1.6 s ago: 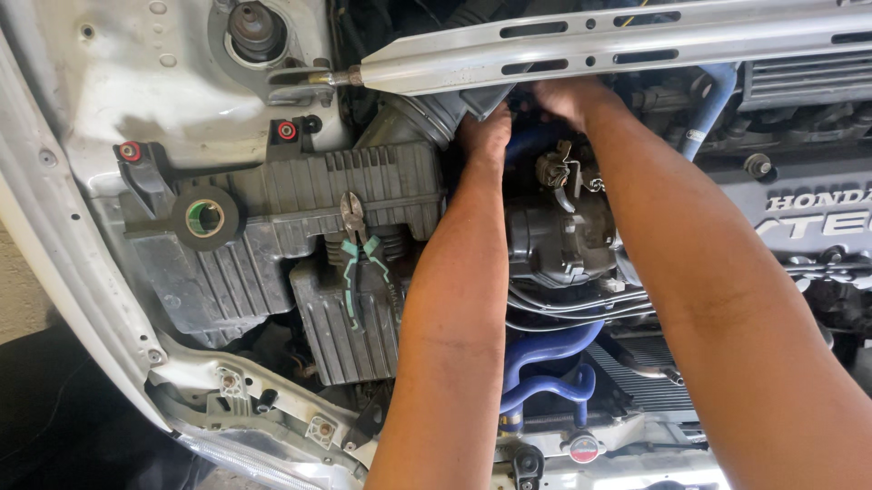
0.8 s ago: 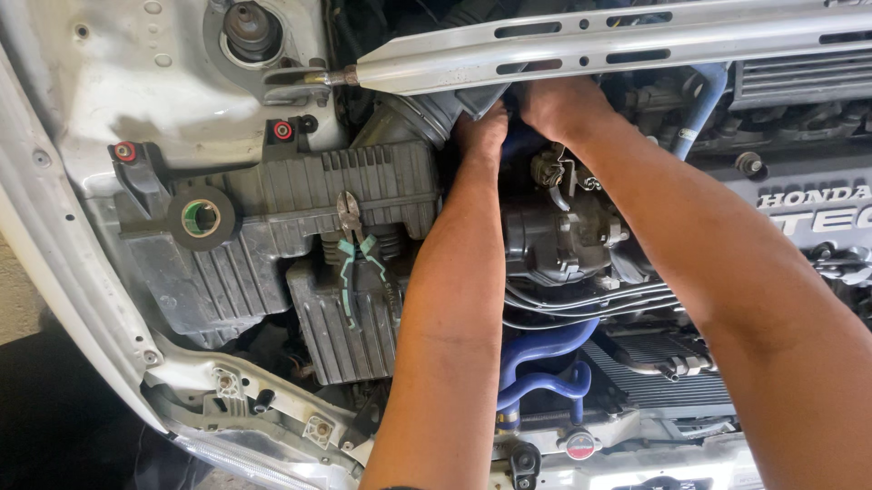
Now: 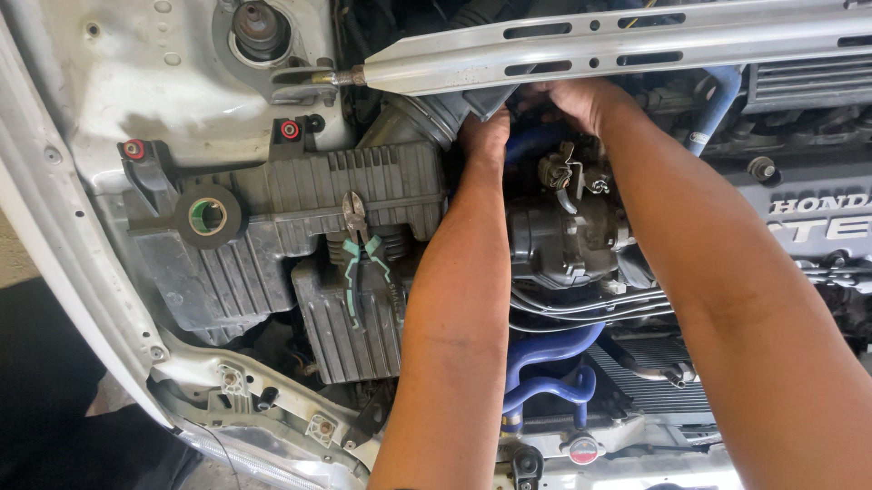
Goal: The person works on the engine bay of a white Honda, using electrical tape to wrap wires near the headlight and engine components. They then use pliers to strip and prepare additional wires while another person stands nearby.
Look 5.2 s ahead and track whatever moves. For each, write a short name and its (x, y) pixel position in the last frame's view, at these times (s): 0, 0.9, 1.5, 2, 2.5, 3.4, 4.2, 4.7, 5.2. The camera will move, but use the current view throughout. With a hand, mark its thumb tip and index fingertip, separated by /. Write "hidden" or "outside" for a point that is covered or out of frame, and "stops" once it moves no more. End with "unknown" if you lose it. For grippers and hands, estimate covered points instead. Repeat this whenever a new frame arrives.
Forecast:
small black connector with short lead: hidden hidden hidden (784, 346) (692, 399) (694, 363) (685, 351) (688, 349) (694, 344)
left hand: (494, 92)/(488, 85) (522, 82)/(507, 71) (512, 88)/(489, 89) (472, 105)/(469, 99) (481, 76)/(484, 48) (523, 30)/(535, 38) (532, 63)/(534, 58) (513, 74)/(516, 67) (522, 88)/(525, 85)
right hand: (523, 91)/(514, 94) (543, 74)/(544, 66) (541, 160)/(552, 154) (748, 326)/(756, 318) (688, 414)/(690, 404) (693, 373)/(694, 364) (680, 364)/(682, 354) (682, 360)/(686, 348) (687, 355)/(693, 342)

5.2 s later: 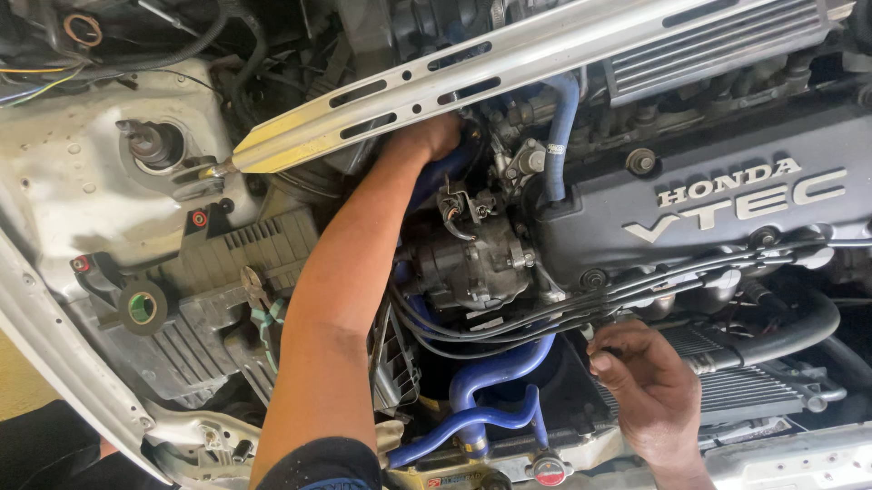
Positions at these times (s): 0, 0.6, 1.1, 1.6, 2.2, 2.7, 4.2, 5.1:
small black connector with short lead: (602, 351) (596, 345) (591, 356) (595, 359) (609, 369) outside outside outside
left hand: (446, 124)/(452, 120) (449, 115)/(449, 111) (452, 132)/(448, 110) (468, 120)/(462, 96) (468, 128)/(463, 85) outside outside outside
right hand: (596, 364)/(601, 349) (590, 358)/(595, 345) (586, 367)/(592, 355) (592, 369)/(597, 359) (607, 373)/(612, 358) outside outside outside

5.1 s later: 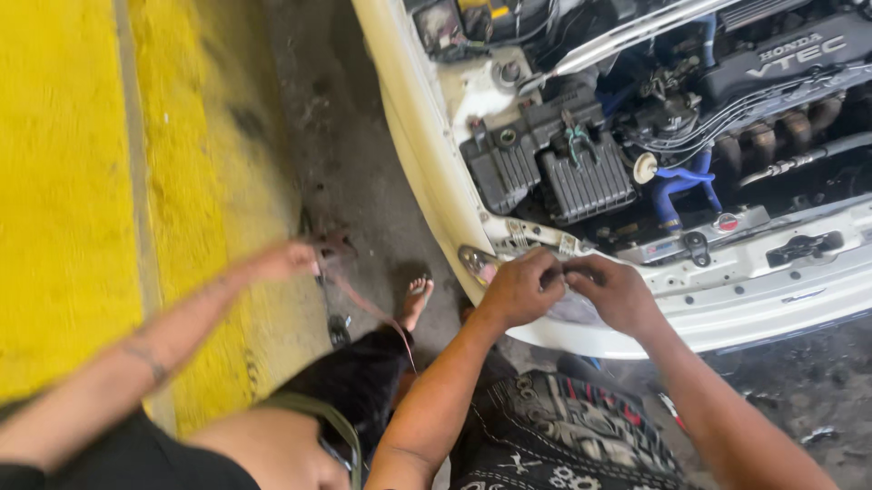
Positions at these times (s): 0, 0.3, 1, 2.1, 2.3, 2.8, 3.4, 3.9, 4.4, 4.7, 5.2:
small black connector with short lead: (564, 272) (584, 268) (562, 248) (492, 197) (488, 196) (490, 154) (477, 150) (507, 146) (621, 212) (635, 226) (588, 228)
long thin reddish wire: (375, 310) (375, 310) (375, 310) (375, 310) (375, 310) (375, 310) (375, 310) (375, 310) (375, 310) (375, 310) (728, 454)
left hand: (561, 280)/(552, 272) (579, 273)/(570, 261) (554, 249)/(551, 244) (489, 208)/(499, 205) (489, 210)/(499, 204) (496, 166)/(501, 159) (487, 158)/(488, 151) (517, 154)/(517, 152) (635, 211)/(626, 221) (652, 223)/(634, 235) (604, 221)/(593, 228)
right hand: (571, 279)/(571, 265) (587, 273)/(590, 270) (564, 256)/(572, 254) (479, 218)/(494, 208) (500, 246)/(535, 239) (735, 223)/(772, 213) (747, 212)/(775, 199) (589, 286)/(584, 296) (637, 428)/(629, 427) (695, 454)/(711, 485) (773, 455)/(791, 467)

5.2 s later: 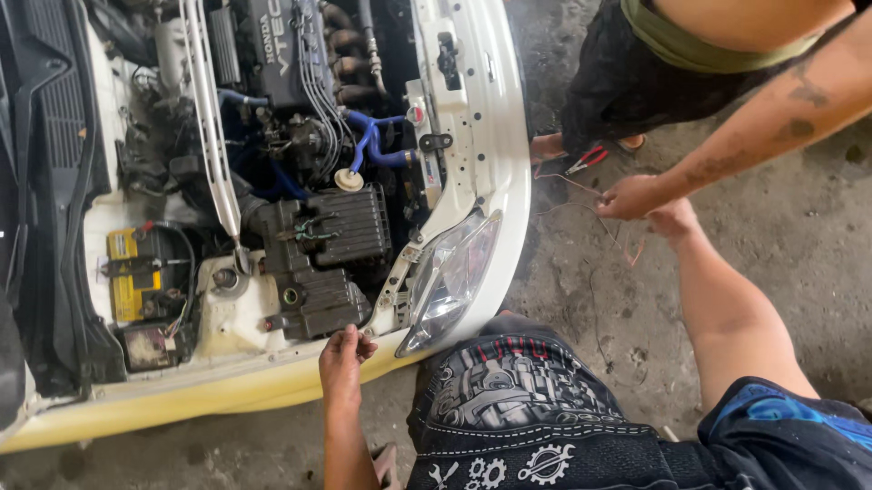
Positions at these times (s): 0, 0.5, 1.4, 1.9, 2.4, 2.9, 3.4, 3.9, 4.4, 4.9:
black electrical tape roll: (292, 295) (292, 295) (292, 295) (292, 295) (292, 295) (292, 295) (292, 295) (292, 295) (304, 314) (429, 299)
small black connector with short lead: (357, 344) (363, 365) (324, 454) (343, 408) (353, 372) (287, 345) (291, 348) (277, 345) hidden hidden
long thin reddish wire: (613, 231) (564, 262) (498, 282) (488, 315) (495, 379) (452, 365) (440, 364) (439, 361) (425, 376) hidden
left hand: (351, 328)/(359, 335) (374, 352)/(377, 351) (337, 446)/(338, 441) (357, 406)/(344, 390) (365, 367)/(354, 364) (295, 343)/(288, 342) (304, 346)/(280, 342) (287, 337)/(262, 335) (299, 333)/(310, 325) (428, 338)/(420, 318)
right hand: (617, 198)/(630, 180) (540, 294)/(536, 291) (474, 300)/(466, 295) (488, 330)/(479, 328) (479, 345)/(470, 340) (463, 356)/(458, 352) (454, 347)/(451, 344) (457, 352)/(454, 353) (430, 353)/(430, 340) (472, 325)/(464, 313)

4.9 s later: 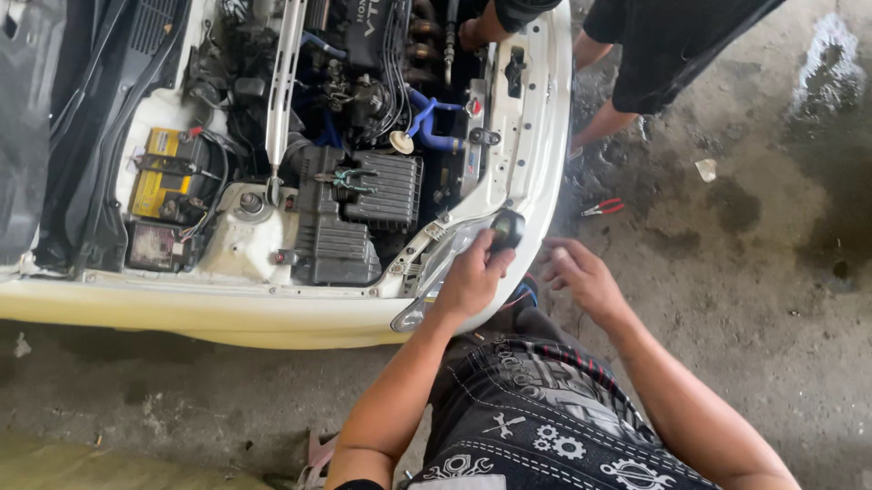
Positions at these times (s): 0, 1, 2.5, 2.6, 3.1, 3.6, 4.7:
black electrical tape roll: (505, 231) (763, 317) (808, 385) (805, 383) (826, 365) (827, 333) outside
long thin reddish wire: hidden hidden (713, 298) (712, 294) (716, 279) (764, 266) (805, 59)
left hand: (512, 255)/(505, 239) (671, 298)/(671, 265) (684, 351)/(675, 342) (691, 344)/(683, 336) (706, 331)/(702, 328) (746, 299)/(737, 294) (823, 67)/(822, 21)
right hand: (557, 253)/(545, 245) (678, 333)/(678, 301) (731, 393)/(714, 356) (730, 390)/(711, 352) (738, 377)/(730, 339) (738, 313)/(707, 292) outside

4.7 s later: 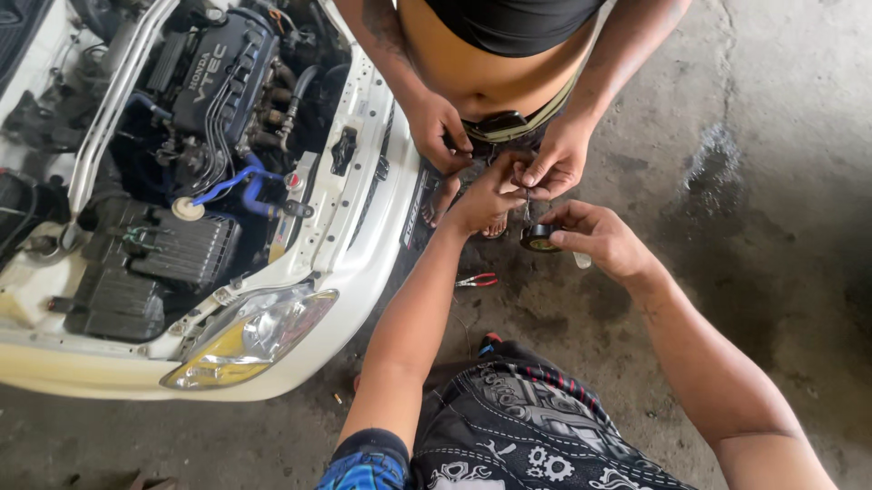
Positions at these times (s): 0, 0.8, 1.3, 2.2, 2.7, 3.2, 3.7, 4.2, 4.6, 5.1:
black electrical tape roll: (542, 237) (529, 227) (518, 225) (508, 202) (510, 219) (514, 214) (507, 183) (474, 167) (453, 144) (494, 161)
long thin reddish wire: (519, 186) (486, 217) (501, 214) (497, 197) (503, 210) (509, 201) (523, 170) (484, 140) (464, 125) (492, 128)
left hand: (533, 195)/(529, 156) (477, 217)/(483, 220) (495, 224)/(500, 210) (493, 195)/(491, 196) (494, 211)/(490, 214) (513, 216)/(508, 212) (521, 187)/(501, 168) (479, 169)/(472, 149) (473, 171)/(450, 132) (474, 158)/(477, 144)
right hand: (553, 237)/(543, 222) (539, 242)/(533, 222) (518, 239)/(523, 219) (509, 225)/(515, 201) (513, 229)/(513, 211) (523, 219)/(518, 205) (524, 187)/(523, 161) (491, 182)/(476, 151) (468, 161)/(463, 135) (506, 178)/(498, 169)

